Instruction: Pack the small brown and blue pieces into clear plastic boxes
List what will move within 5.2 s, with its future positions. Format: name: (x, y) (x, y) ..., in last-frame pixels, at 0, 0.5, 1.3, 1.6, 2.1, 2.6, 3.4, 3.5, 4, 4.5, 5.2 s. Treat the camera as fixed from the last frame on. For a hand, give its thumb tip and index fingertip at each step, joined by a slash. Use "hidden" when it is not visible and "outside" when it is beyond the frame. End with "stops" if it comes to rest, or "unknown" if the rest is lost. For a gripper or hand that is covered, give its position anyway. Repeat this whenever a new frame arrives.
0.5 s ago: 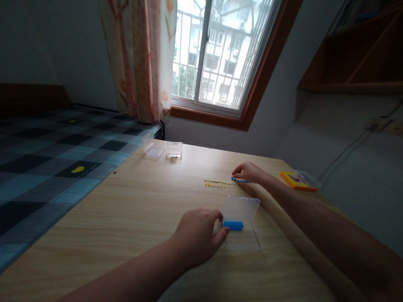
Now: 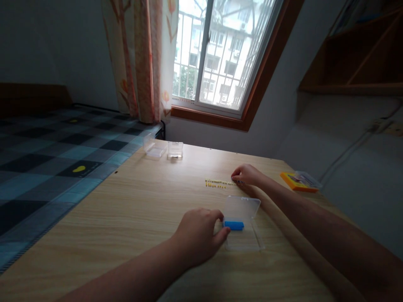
small blue piece: (232, 179) (231, 177) (269, 221) (254, 230) (251, 231) (249, 227) (245, 224) stops
right hand: (234, 179)/(233, 180) (233, 178)/(232, 180) (271, 223)/(265, 225) (256, 232)/(251, 236) (257, 231)/(253, 237) (258, 231)/(256, 240) (254, 227)/(251, 236) (253, 227)/(253, 237) (258, 228)/(250, 233) (240, 171)/(239, 172) (234, 172)/(236, 173)

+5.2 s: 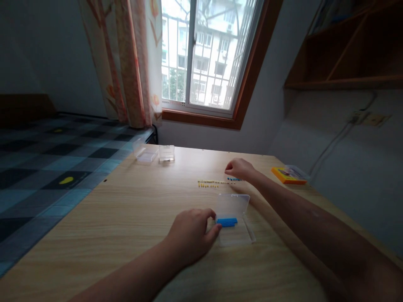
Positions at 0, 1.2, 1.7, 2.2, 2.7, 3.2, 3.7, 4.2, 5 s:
small blue piece: (226, 173) (242, 232) (241, 231) (240, 231) (241, 228) (239, 221) (239, 220) (240, 222) (239, 224)
right hand: (226, 172)/(228, 173) (254, 232)/(255, 241) (252, 230)/(255, 238) (252, 230)/(256, 239) (251, 230)/(255, 239) (248, 224)/(249, 233) (247, 224)/(249, 233) (255, 216)/(247, 221) (248, 222)/(246, 229)

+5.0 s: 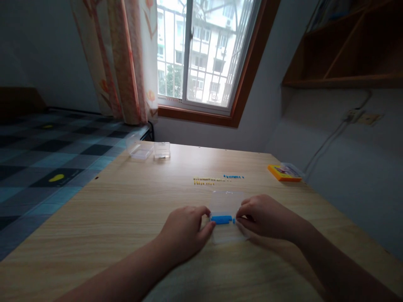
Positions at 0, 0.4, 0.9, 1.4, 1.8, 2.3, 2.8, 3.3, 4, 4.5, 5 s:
small blue piece: (234, 221) (234, 222) (236, 221) (235, 223) (234, 230) (240, 227) (239, 225) (231, 227) (231, 233) (232, 229) (233, 221)
right hand: (242, 219)/(240, 226) (238, 223)/(237, 225) (242, 222)/(238, 226) (241, 225)/(238, 233) (244, 231)/(248, 243) (248, 224)/(245, 233) (243, 228)/(244, 233) (239, 231)/(234, 237) (239, 235)/(231, 239) (241, 230)/(234, 235) (241, 225)/(236, 228)

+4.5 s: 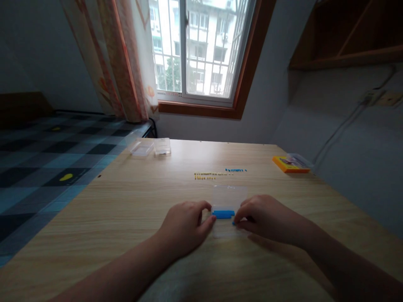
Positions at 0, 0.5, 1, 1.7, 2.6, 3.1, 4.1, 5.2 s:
small blue piece: (234, 223) (235, 215) (235, 214) (235, 215) (235, 211) stops
small blue piece: hidden hidden hidden hidden (226, 169) (226, 169) (227, 170) (237, 220)
right hand: (242, 225)/(236, 230) (243, 219)/(238, 222) (244, 219)/(240, 223) (241, 219)/(245, 228) (241, 214)/(244, 220) (243, 214)/(244, 221) (225, 168)/(227, 166) (240, 221)/(236, 223)

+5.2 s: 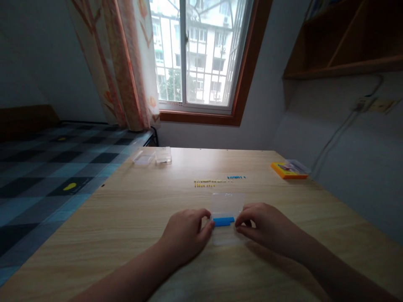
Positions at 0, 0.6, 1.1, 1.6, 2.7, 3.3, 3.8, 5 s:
small blue piece: (228, 178) (228, 178) (228, 178) (228, 178) (228, 178) (229, 177) (228, 178) (244, 160)
left hand: (211, 223)/(210, 220) (211, 223)/(210, 221) (211, 223)/(210, 220) (211, 224)/(211, 221) (206, 212)/(206, 223) (206, 210)/(203, 225) (206, 211)/(204, 225) (208, 214)/(206, 224)
right hand: (240, 229)/(236, 231) (240, 230)/(234, 234) (239, 224)/(235, 225) (239, 225)/(235, 233) (248, 185)/(242, 179) (230, 174)/(229, 173) (229, 176)/(228, 176) (246, 162)/(244, 161)

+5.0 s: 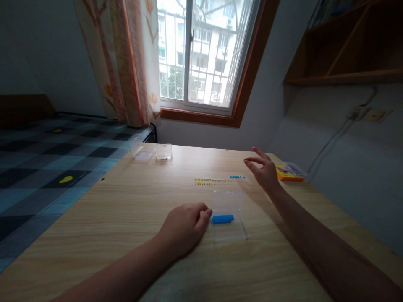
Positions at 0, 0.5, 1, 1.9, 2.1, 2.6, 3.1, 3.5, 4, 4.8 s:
small blue piece: (245, 160) (235, 225) (235, 228) (235, 221) (234, 220) (233, 220) hidden hidden hidden hidden
small blue piece: hidden hidden hidden hidden hidden hidden hidden (241, 177) (240, 176) (243, 222)
left hand: (209, 211)/(206, 221) (215, 219)/(210, 216) (213, 222)/(210, 216) (214, 223)/(212, 216) (213, 224)/(211, 216) (214, 224)/(212, 217) (212, 217)/(210, 218) stops
right hand: (246, 162)/(245, 161) (239, 229)/(236, 233) (241, 227)/(235, 231) (246, 225)/(237, 229) (245, 226)/(237, 231) (247, 218)/(239, 222) (259, 182)/(253, 181) (251, 175)/(247, 173) (243, 177)/(240, 176) (247, 223)/(243, 226)

